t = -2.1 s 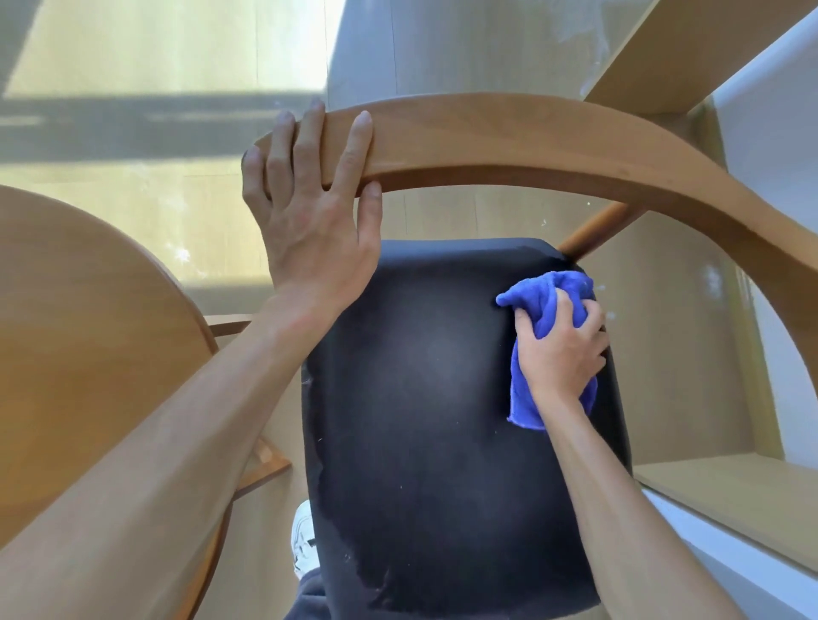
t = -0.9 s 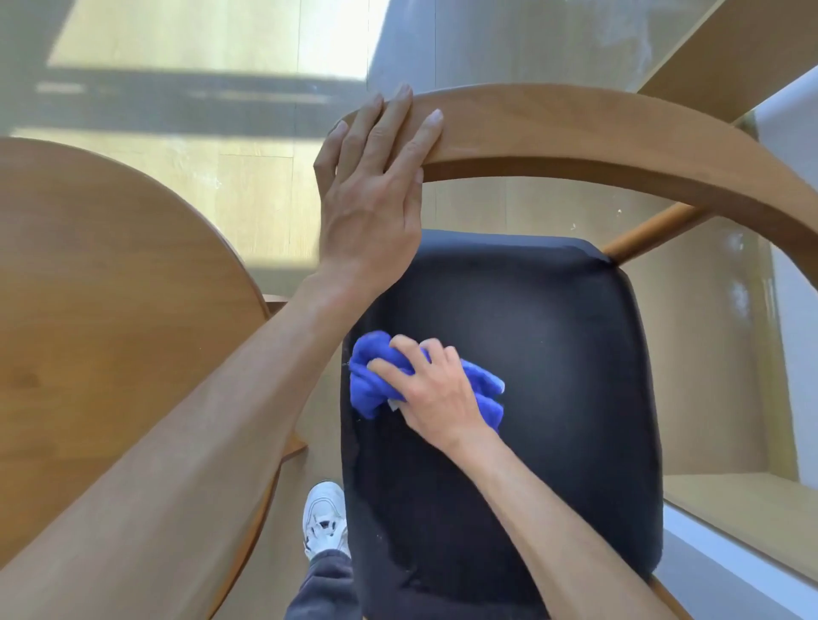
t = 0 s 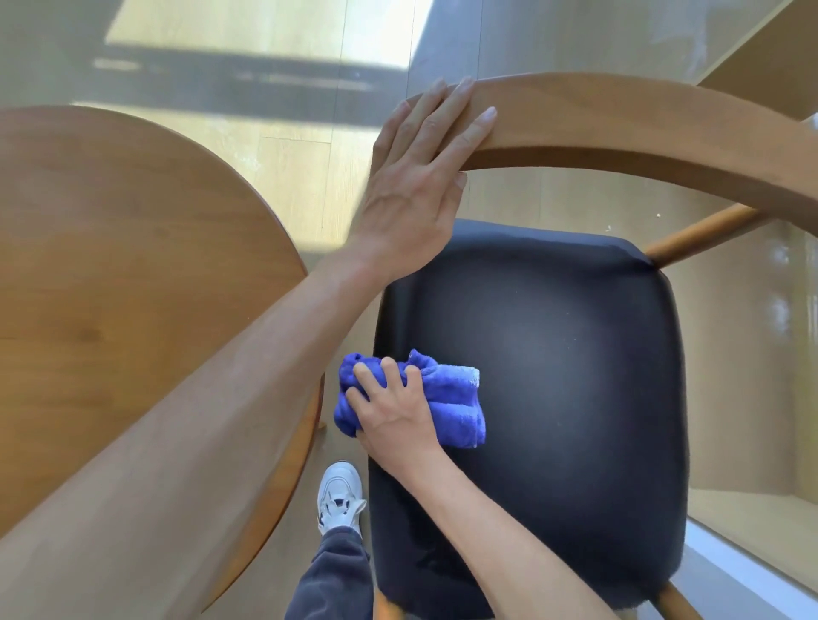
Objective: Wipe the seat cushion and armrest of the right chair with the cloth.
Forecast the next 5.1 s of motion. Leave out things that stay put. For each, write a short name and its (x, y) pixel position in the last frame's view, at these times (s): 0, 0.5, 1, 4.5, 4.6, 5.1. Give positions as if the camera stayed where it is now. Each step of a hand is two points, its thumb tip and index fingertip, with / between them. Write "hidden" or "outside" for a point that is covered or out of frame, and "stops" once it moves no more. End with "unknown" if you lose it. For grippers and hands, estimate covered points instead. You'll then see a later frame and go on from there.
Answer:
blue cloth: (415, 399) (433, 543) (636, 362) hidden (650, 453) (458, 377)
left hand: (449, 168)/(480, 107) (442, 188)/(474, 113) (446, 189)/(476, 113) unknown
right hand: (374, 417)/(370, 406) (401, 559)/(391, 567) (641, 350)/(631, 315) unknown

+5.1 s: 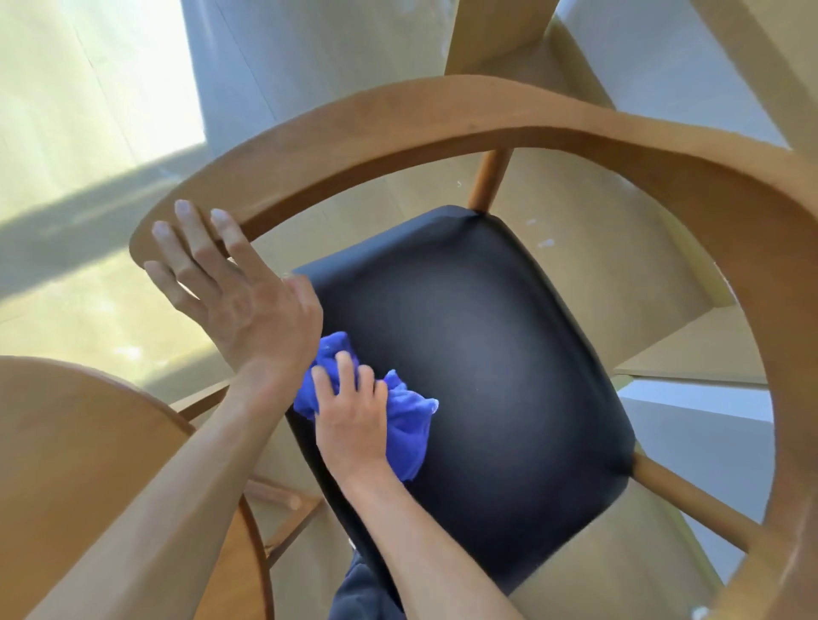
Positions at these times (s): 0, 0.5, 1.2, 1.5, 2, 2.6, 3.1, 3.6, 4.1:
blue cloth: (371, 407) (451, 358) (374, 389) (376, 384) (419, 297) (358, 431) (496, 415) (540, 440) (403, 533)
right hand: (328, 415)/(321, 382) (446, 354)/(438, 330) (356, 397)/(358, 362) (365, 387)/(359, 366) (406, 275)/(408, 246) (339, 459)/(320, 433) (500, 414)/(482, 389) (549, 420)/(565, 395) (400, 567)/(386, 519)

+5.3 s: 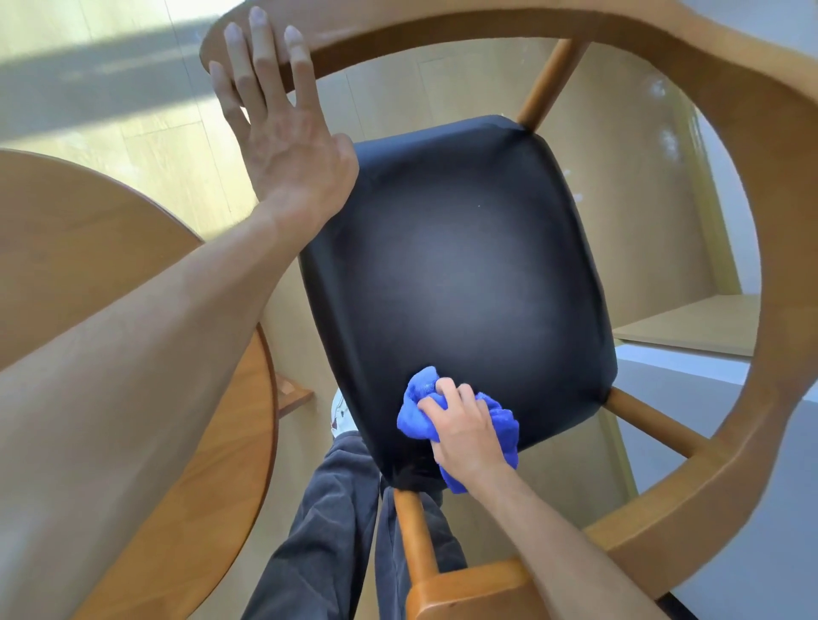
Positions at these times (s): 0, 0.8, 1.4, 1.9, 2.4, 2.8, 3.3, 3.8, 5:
blue cloth: (454, 427) (544, 382) (418, 414) (551, 404) (369, 438) (371, 458) outside outside (621, 595)
left hand: (319, 139)/(284, 29) (327, 128)/(285, 24) (328, 137)/(296, 24) (377, 299)/(371, 245) (377, 309)/(384, 272) (378, 312)/(382, 276) (377, 407)/(379, 404) (460, 550)/(457, 570) (435, 561)/(450, 559)
right hand: (453, 446)/(435, 422) (554, 363)/(572, 345) (407, 417)/(424, 382) (575, 391)/(601, 381) (352, 443)/(398, 412) (377, 439)/(403, 414) outside outside (568, 614)/(585, 568)

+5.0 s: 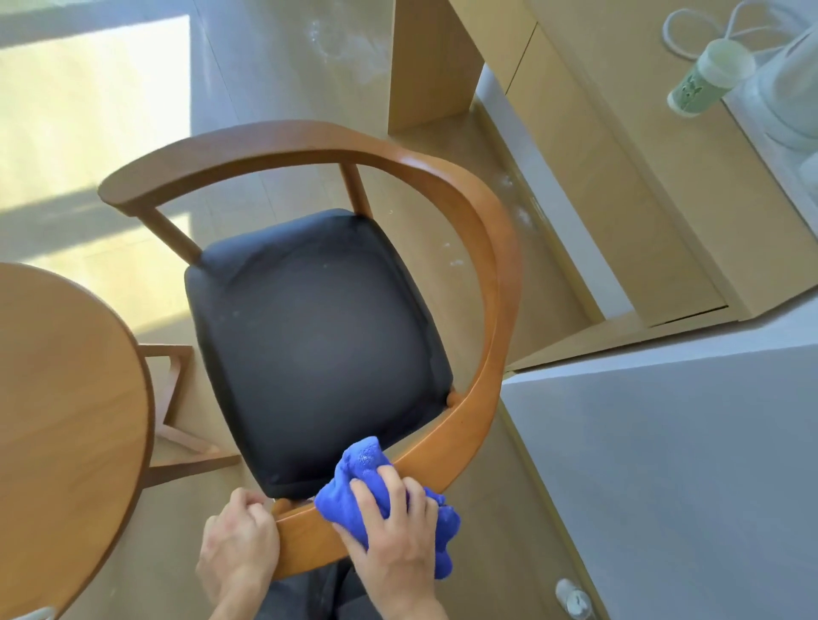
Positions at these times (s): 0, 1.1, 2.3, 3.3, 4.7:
blue cloth: (381, 505) (495, 283) (265, 149) (291, 231) (230, 277)
left hand: (245, 499)/(262, 502) (281, 465)/(280, 478) (106, 180)/(111, 167) (107, 176)/(109, 170) (119, 273)/(125, 266)
right hand: (337, 521)/(354, 488) (478, 249)/(506, 239) (226, 138)/(248, 136) (283, 221)/(293, 209) (197, 292)/(200, 266)

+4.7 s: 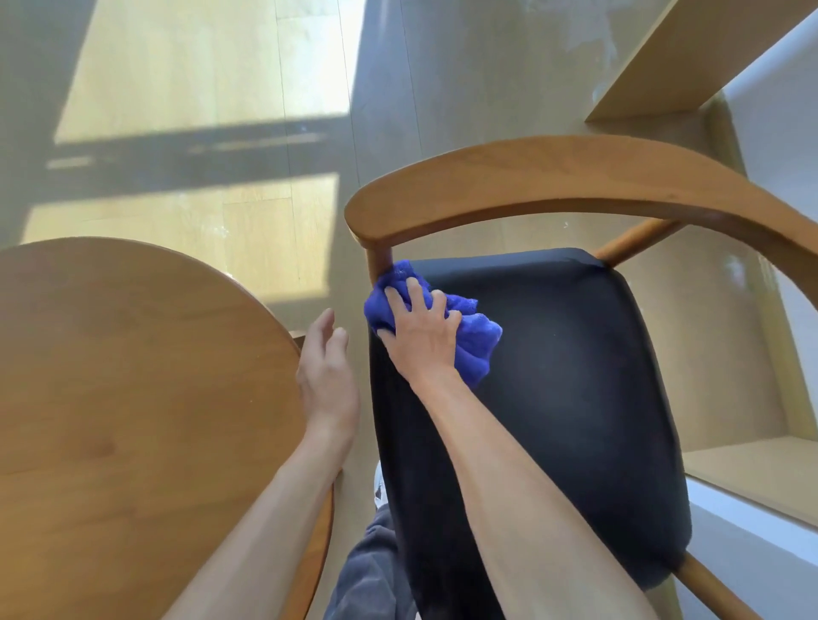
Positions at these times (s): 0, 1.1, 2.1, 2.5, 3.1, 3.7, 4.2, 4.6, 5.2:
blue cloth: (432, 322) (593, 359) (462, 549) (557, 540) (562, 432) (439, 494) (524, 580) (663, 545) (653, 457)
left hand: (338, 328)/(332, 304) (383, 337)/(377, 319) (377, 361)/(373, 339) (422, 391)/(418, 369) (384, 393)/(383, 372) (365, 395)/(363, 371) (383, 396)/(381, 372) (459, 408)/(456, 382) (480, 378)/(480, 355)
right hand: (387, 333)/(398, 298) (605, 340)/(616, 314) (456, 600)/(429, 579) (572, 575)/(534, 556) (560, 419)/(565, 378) (424, 536)/(399, 516) outside/(505, 618) (684, 535)/(688, 509) (685, 429)/(688, 424)

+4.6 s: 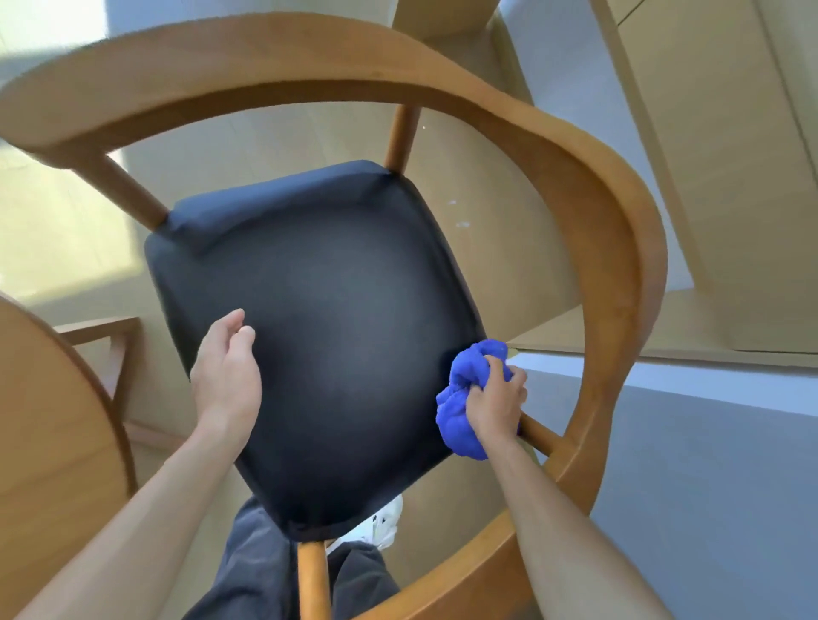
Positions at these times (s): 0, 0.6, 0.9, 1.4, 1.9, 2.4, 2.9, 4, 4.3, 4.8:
blue cloth: (470, 396) (460, 333) (384, 218) (326, 210) (262, 243) (347, 233) (353, 321) (248, 345) (298, 358) (444, 382)
left hand: (237, 326)/(239, 304) (261, 294)/(264, 274) (227, 281)/(231, 261) (223, 276)/(225, 255) (193, 306)/(196, 297) (212, 300)/(218, 290) (227, 298)/(229, 285) (163, 318)/(166, 310) (198, 314)/(187, 304) (205, 347)/(194, 332)
right hand: (483, 382)/(485, 363) (477, 301)/(482, 298) (370, 182)/(390, 172) (283, 207)/(291, 188) (258, 270)/(244, 245) (338, 233)/(354, 209) (351, 335)/(356, 294) (251, 402)/(234, 360) (342, 404)/(308, 374) (443, 400)/(455, 369)

